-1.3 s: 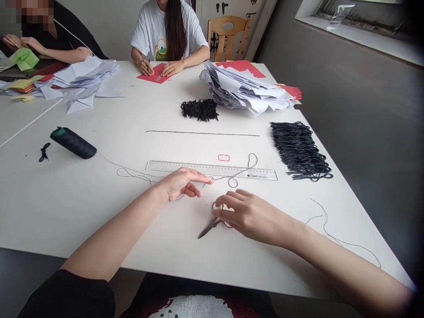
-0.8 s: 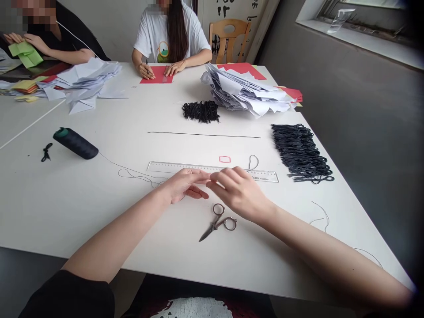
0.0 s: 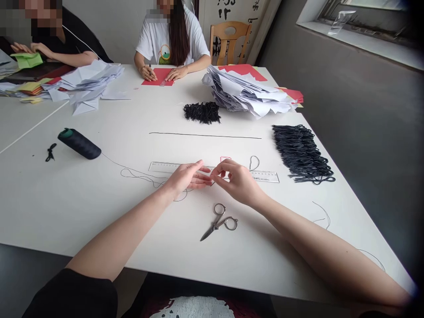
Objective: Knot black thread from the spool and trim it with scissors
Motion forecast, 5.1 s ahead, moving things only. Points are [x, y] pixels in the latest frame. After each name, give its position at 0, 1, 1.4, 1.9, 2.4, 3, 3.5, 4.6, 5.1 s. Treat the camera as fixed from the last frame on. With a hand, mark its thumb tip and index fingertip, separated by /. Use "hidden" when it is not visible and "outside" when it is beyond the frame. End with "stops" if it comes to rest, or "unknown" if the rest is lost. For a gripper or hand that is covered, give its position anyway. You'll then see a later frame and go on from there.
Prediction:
length of black thread: [212, 178] [216, 173] stops
left hand: [206, 159]/[211, 171] [200, 157]/[200, 162] [211, 163]/[209, 171] [214, 167]/[216, 169] [215, 171]/[216, 173] [212, 170]/[214, 171] [213, 172]/[211, 183] [216, 172]/[217, 183] [214, 170]/[211, 178]
right hand: [213, 175]/[213, 179] [216, 169]/[217, 173] [214, 167]/[214, 172] [216, 168]/[215, 173] [218, 168]/[217, 173] [217, 169]/[216, 174] [216, 168]/[215, 176] [216, 169]/[215, 177] [220, 164]/[221, 171]

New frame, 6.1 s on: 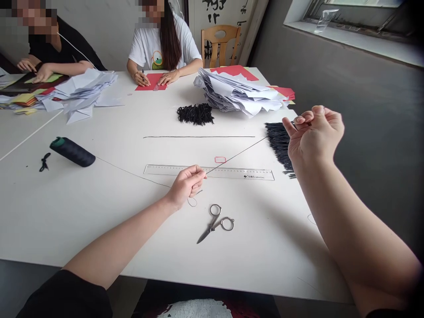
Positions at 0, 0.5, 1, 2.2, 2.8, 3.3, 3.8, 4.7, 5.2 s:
length of black thread: [232, 156] [224, 170] [207, 173] [217, 159] [212, 174] stops
left hand: [207, 172]/[202, 179] [206, 172]/[202, 178] [206, 172]/[202, 179] [177, 153]/[172, 138] [205, 191]/[203, 193] [213, 179]/[214, 172] [213, 183]/[211, 188] [213, 186]/[208, 190] [212, 184]/[206, 187]
right hand: [312, 102]/[317, 113] [251, 149]/[247, 152] [209, 171]/[205, 173] [235, 151]/[232, 156] [235, 156]/[228, 164] [224, 172]/[219, 180] [230, 161]/[227, 166] [230, 172]/[222, 170] [228, 226]/[223, 224]

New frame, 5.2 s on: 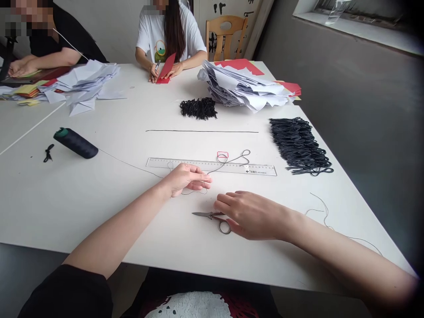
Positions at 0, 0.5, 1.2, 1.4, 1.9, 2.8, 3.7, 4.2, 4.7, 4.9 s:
metal scissors: [215, 216] [220, 221] [231, 201] [231, 201] [231, 199] [227, 215] stops
left hand: [215, 176]/[208, 180] [216, 180]/[210, 184] [219, 188]/[212, 191] [219, 189]/[212, 191] [218, 187]/[212, 190] [218, 187]/[216, 189] [208, 157]/[211, 167] [207, 158]/[209, 169] [218, 184]/[215, 185] [211, 162]/[208, 165]
right hand: [230, 219]/[224, 217] [237, 215]/[230, 220] [227, 216]/[248, 204] [227, 216]/[246, 204] [226, 212]/[245, 204] [230, 197]/[224, 200] [212, 186]/[207, 187] [215, 185]/[209, 187] [220, 171]/[221, 176] [220, 167]/[219, 175]

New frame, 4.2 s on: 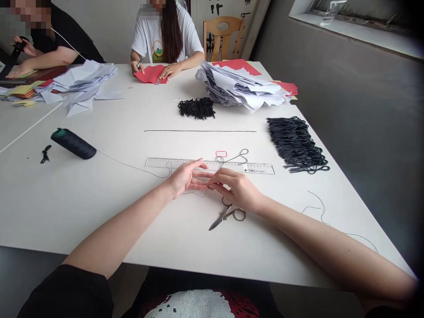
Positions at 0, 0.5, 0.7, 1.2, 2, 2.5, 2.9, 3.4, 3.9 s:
length of black thread: [215, 176] [217, 173] [218, 167] [214, 169] [215, 168] [216, 169] [216, 169] [219, 169] [226, 160]
left hand: [205, 157]/[208, 168] [216, 183]/[213, 184] [209, 161]/[207, 164] [213, 162]/[209, 171] [215, 167]/[211, 176] [217, 170]/[217, 177] [217, 170]/[215, 179] [217, 170]/[216, 179] [214, 168]/[210, 175]
right hand: [213, 184]/[208, 186] [218, 170]/[219, 175] [218, 167]/[218, 174] [212, 169]/[210, 175] [217, 169]/[219, 174] [217, 168]/[217, 173] [217, 169]/[217, 174] [220, 166]/[220, 173] [262, 129]/[269, 143]

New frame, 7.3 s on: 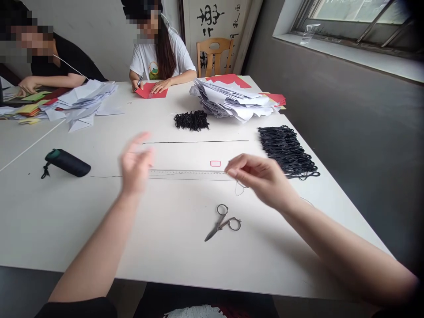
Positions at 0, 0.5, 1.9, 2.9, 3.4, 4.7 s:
length of black thread: [235, 179] [217, 188] [230, 184] [205, 194] [205, 191] [203, 187]
left hand: [152, 152]/[146, 138] [215, 194]/[215, 198] [215, 205]/[213, 211] [203, 197]/[202, 203] [207, 193]/[208, 189] [203, 191]/[205, 187]
right hand: [229, 172]/[232, 177] [210, 186]/[216, 192] [293, 126]/[292, 138] [208, 191]/[210, 197] [209, 191]/[207, 196] [209, 187]/[205, 189]

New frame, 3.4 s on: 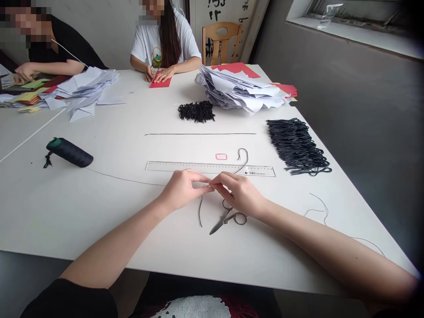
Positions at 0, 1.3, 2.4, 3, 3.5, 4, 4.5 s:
metal scissors: [227, 218] [227, 218] [227, 218] [230, 229] [232, 229] [192, 197] [183, 196]
length of black thread: [211, 185] [209, 180] [202, 167] [200, 166] stops
left hand: [213, 187]/[214, 182] [210, 184]/[211, 180] [182, 179]/[181, 182] [181, 170]/[178, 173] stops
right hand: [216, 184]/[213, 190] [216, 181]/[211, 182] [234, 194]/[225, 194] [243, 228]/[232, 225] [250, 229]/[239, 234] [188, 210]/[198, 207] [170, 205]/[192, 206]

